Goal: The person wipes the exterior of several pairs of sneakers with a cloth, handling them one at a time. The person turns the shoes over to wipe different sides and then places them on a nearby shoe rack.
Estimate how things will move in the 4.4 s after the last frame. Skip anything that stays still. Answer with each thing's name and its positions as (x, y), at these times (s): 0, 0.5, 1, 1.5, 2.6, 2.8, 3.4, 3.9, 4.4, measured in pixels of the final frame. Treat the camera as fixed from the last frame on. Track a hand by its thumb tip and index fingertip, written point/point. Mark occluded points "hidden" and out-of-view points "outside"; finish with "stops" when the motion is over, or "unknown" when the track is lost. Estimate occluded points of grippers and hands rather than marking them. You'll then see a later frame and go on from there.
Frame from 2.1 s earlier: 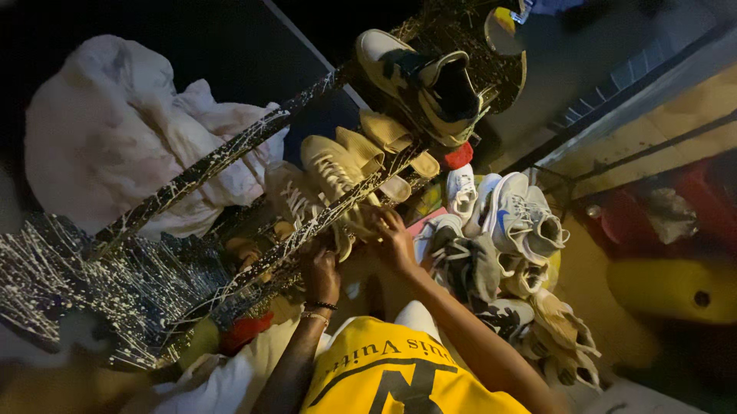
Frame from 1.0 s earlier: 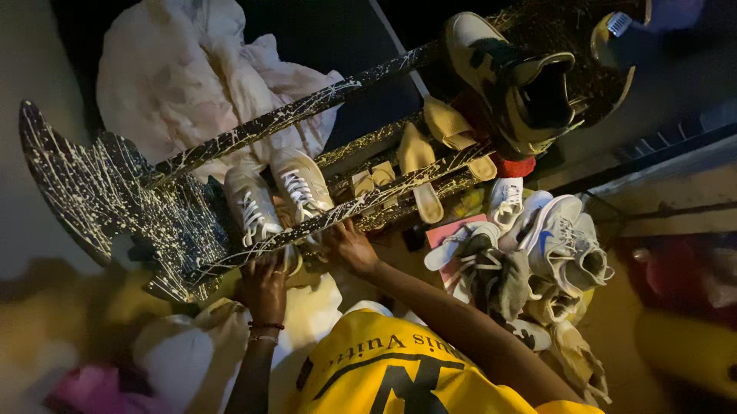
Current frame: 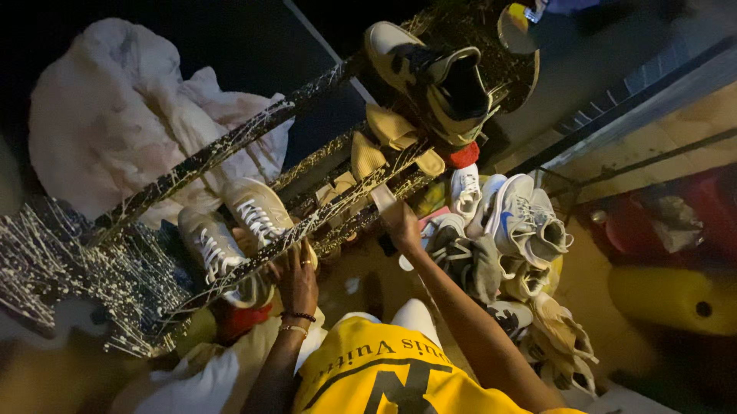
grey cloth: (484, 268) (484, 268) (484, 268) (484, 268) (484, 268) (484, 268) (490, 262) (509, 273) (530, 275)
beige pointed mule: (373, 169) (374, 157) (376, 154) (383, 149) (378, 153) (378, 152) (372, 161) stops
left hand: (312, 266)/(304, 237) (321, 267)/(306, 239) (363, 252)/(351, 213) (403, 192)/(423, 171) (401, 193)/(417, 178) (404, 192)/(418, 179) (419, 207)/(431, 179) (494, 268)/(516, 221) (538, 297)/(537, 269)
right hand: (384, 214)/(392, 206) (393, 197)/(396, 184) (392, 206)/(406, 175) (442, 183)/(450, 171) (438, 198)/(464, 173) (443, 215)/(467, 195) (488, 265)/(484, 249) (528, 272)/(541, 274) (556, 305)/(571, 281)

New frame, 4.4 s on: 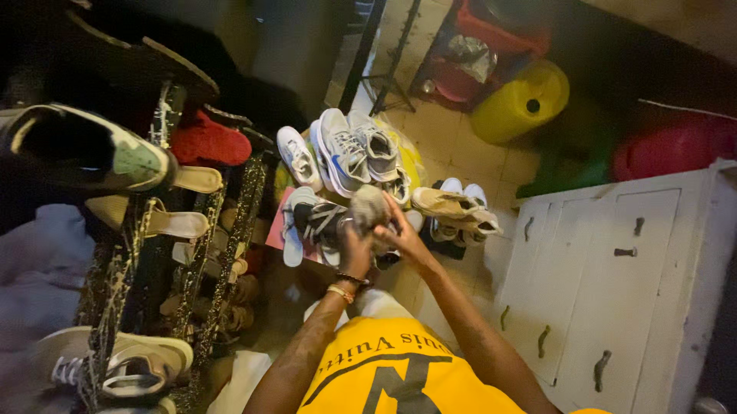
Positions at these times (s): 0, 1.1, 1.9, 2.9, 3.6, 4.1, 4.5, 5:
white and black sneaker: (389, 253) (389, 253) (408, 238) (374, 219) (367, 198) (371, 212) (372, 242) (362, 241)
grey cloth: (370, 210) (403, 255) (405, 259) (401, 232) (497, 186) (369, 208) (387, 172) (365, 174)
left hand: (377, 230)/(362, 207) (381, 262)/(388, 241) (390, 255)/(391, 236) (338, 232)/(342, 218) (362, 200)/(357, 189) (379, 241)/(353, 194) (367, 254)/(344, 207) (350, 243)/(341, 223)
right hand: (383, 233)/(388, 198) (408, 263)/(413, 247) (411, 270)/(411, 246) (401, 259)/(387, 226) (478, 202)/(499, 160) (377, 235)/(355, 213) (373, 183)/(369, 163) (368, 210)/(357, 181)

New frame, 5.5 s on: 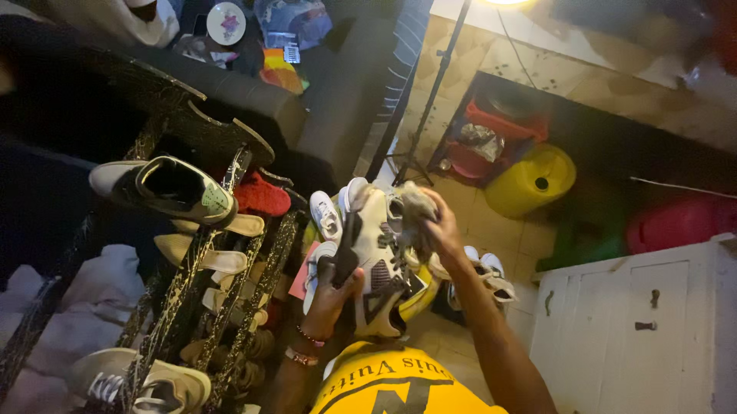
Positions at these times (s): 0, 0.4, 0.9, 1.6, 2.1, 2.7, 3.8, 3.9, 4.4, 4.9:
white and black sneaker: (374, 265) (375, 255) (379, 244) (382, 260) (384, 275) (377, 270) (368, 265) (378, 267) (353, 259) (354, 259)
grey cloth: (416, 209) (419, 262) (415, 255) (415, 264) (407, 221) (404, 237) (416, 250) (410, 235) (403, 302) (386, 268)
left hand: (358, 270)/(356, 260) (348, 276)/(361, 259) (401, 299)/(374, 238) (381, 280)/(383, 247) (380, 287)/(393, 271) (361, 280)/(382, 258) (340, 276)/(346, 250) (353, 278)/(359, 252) (327, 269)/(332, 243) (324, 268)/(329, 239)
right hand: (415, 217)/(415, 185) (419, 300)/(407, 227) (412, 273)/(413, 230) (409, 284)/(415, 242) (403, 238)/(395, 225) (401, 244)/(400, 224) (416, 255)/(415, 226) (403, 243)/(409, 215) (406, 316)/(393, 299) (386, 289)/(376, 277)

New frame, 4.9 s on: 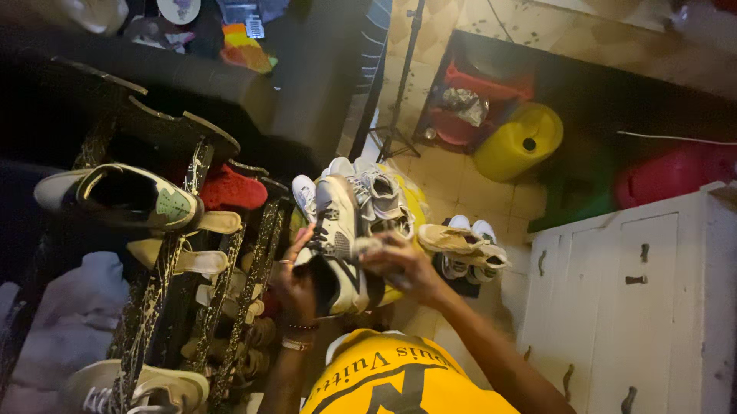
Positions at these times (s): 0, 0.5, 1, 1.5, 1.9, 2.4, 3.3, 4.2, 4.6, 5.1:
white and black sneaker: (337, 247) (350, 247) (332, 242) (349, 244) (360, 243) (366, 248) (361, 249) (362, 250) (366, 257) (348, 250)
grey cloth: (372, 252) (372, 218) (391, 294) (400, 281) (406, 284) (415, 278) (385, 218) (388, 243) (378, 228) (408, 258)
left hand: (307, 260)/(309, 229) (312, 266)/(314, 234) (305, 249)/(299, 227) (323, 256)/(315, 229) (383, 304)/(375, 264) (370, 256)/(386, 235) (372, 267)/(362, 226) (379, 270)/(346, 232) (383, 272)/(355, 235) (356, 271)/(325, 229)
right hand: (374, 273)/(362, 263) (373, 233)/(364, 217) (400, 313)/(385, 305) (400, 260)/(387, 239) (404, 250)/(390, 236) (410, 243)/(399, 239) (377, 235)/(373, 219) (384, 268)/(376, 256) (372, 252)/(367, 235) (408, 276)/(399, 269)

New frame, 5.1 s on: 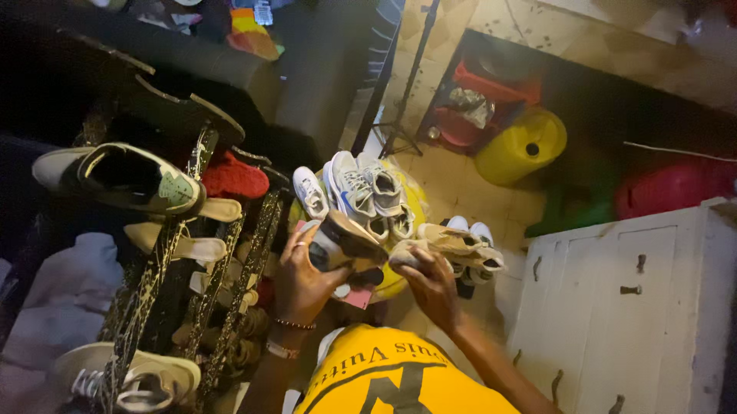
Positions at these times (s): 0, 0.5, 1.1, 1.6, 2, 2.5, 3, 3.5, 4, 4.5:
white and black sneaker: (348, 245) (360, 258) (369, 271) (368, 272) (371, 254) (377, 230) (380, 223) (387, 219) (377, 217) (380, 221)
grey cloth: (407, 255) (416, 264) (395, 234) (393, 236) (419, 264) (414, 271) (416, 270) (417, 263) (434, 245) (391, 244)
left hand: (355, 266)/(326, 224) (371, 284)/(341, 239) (376, 301)/(358, 243) (374, 306)/(361, 249) (372, 284)/(383, 259) (387, 286)/(405, 264) (400, 274)/(362, 235) (406, 267)/(361, 213) (369, 249)/(357, 237) (381, 259)/(354, 249)
right hand: (406, 273)/(397, 267) (410, 286)/(401, 280) (392, 257)/(386, 237) (391, 256)/(382, 239) (421, 250)/(412, 241) (412, 250)/(400, 241) (418, 242)/(401, 233) (409, 250)/(409, 230) (427, 255)/(440, 231) (390, 253)/(383, 239)

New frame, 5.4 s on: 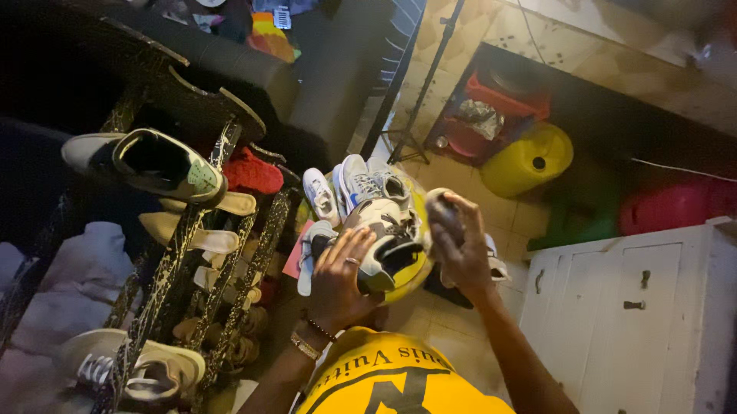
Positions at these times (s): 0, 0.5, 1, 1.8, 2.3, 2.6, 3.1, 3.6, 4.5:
white and black sneaker: (383, 241) (382, 245) (378, 252) (419, 237) (402, 249) (392, 247) (379, 263) (385, 252) (355, 243)
grey cloth: (441, 215) (411, 234) (440, 233) (450, 247) (450, 233) (403, 245) (401, 236) (410, 218) (433, 289)
left hand: (389, 288)/(372, 234) (395, 298)/(376, 242) (382, 304)/(378, 253) (411, 311)/(400, 240) (408, 251)/(376, 213) (397, 253)/(376, 218) (395, 262)/(384, 232) (377, 261)/(371, 221) (324, 224)/(310, 209)
right hand: (439, 224)/(446, 198) (407, 257)/(395, 237) (439, 246)/(432, 224) (442, 237)/(441, 208) (455, 231)/(464, 203) (400, 267)/(401, 243) (393, 264)/(379, 252) (400, 258)/(395, 236) (434, 281)/(416, 252)

